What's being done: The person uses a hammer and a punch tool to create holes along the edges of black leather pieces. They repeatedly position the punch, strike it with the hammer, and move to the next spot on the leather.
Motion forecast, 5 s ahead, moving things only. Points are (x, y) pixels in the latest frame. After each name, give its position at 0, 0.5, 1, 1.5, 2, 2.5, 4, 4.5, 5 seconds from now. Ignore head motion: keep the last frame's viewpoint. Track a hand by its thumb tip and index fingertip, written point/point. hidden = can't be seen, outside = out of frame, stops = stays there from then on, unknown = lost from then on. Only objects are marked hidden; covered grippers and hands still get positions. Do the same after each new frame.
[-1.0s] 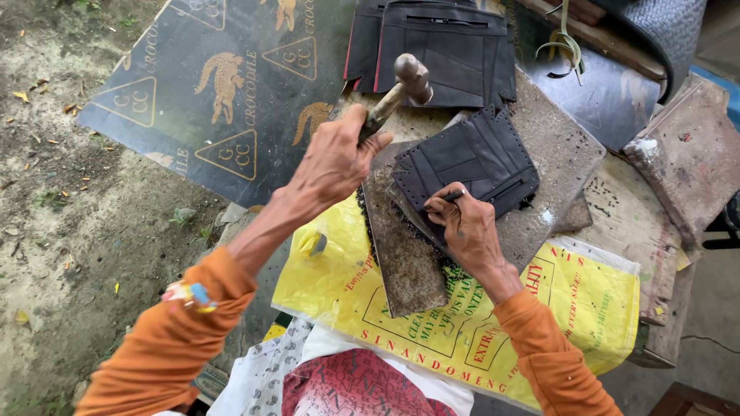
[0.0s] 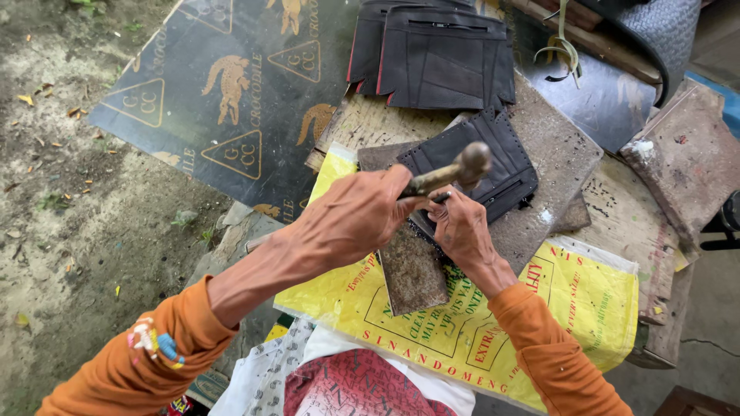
ball-peen hammer with wooden handle: (430, 181) (424, 181) (415, 177) (397, 188) (442, 190) (425, 189) (399, 195) (454, 161) (403, 161)
slim metal hole punch: (437, 200) (440, 196) (447, 199) (445, 201) (444, 209) (443, 208) (448, 212) (444, 213) (464, 203)
left hand: (432, 198)/(405, 187) (408, 208)/(381, 199) (400, 201)/(373, 193) (390, 202)/(365, 195) (430, 201)/(404, 197) (407, 209)/(383, 201) (391, 208)/(371, 203) (432, 192)/(411, 186) (397, 192)/(373, 186)
right hand: (432, 202)/(436, 205) (431, 196)/(434, 195) (439, 198)/(437, 201) (438, 198)/(438, 206) (435, 201)/(439, 209) (437, 208)/(440, 206) (437, 209)/(443, 215) (436, 216)/(443, 213) (456, 200)/(456, 210)

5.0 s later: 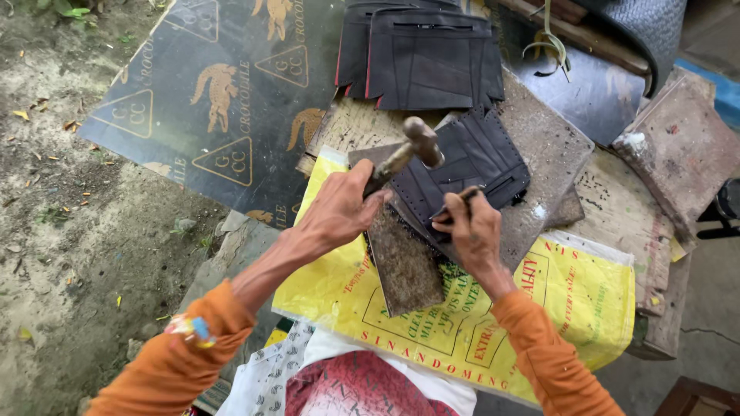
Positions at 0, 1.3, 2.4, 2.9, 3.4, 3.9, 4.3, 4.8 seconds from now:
ball-peen hammer with wooden handle: (393, 163) (379, 89) (360, 119) (397, 171) (424, 153) (417, 118) (382, 180) (383, 177)
slim metal hole punch: (458, 202) (472, 185) (432, 184) (431, 187) (430, 185) (429, 188) (440, 186) (441, 189)
black leather panel with punched edges: (460, 168) (451, 134) (444, 138) stops
left hand: (389, 195)/(365, 190) (404, 133)/(384, 110) (361, 144)/(333, 156) (390, 196)/(359, 196) (403, 192)/(382, 187) (408, 167)/(393, 163) (376, 195)/(352, 194) (375, 195)/(354, 192)
right hand: (449, 200)/(451, 210) (466, 178)/(464, 182) (427, 183)/(426, 184) (423, 187)/(426, 188) (421, 191)/(424, 184) (421, 191)/(425, 184) (425, 187)/(435, 190) (433, 189)/(435, 194)

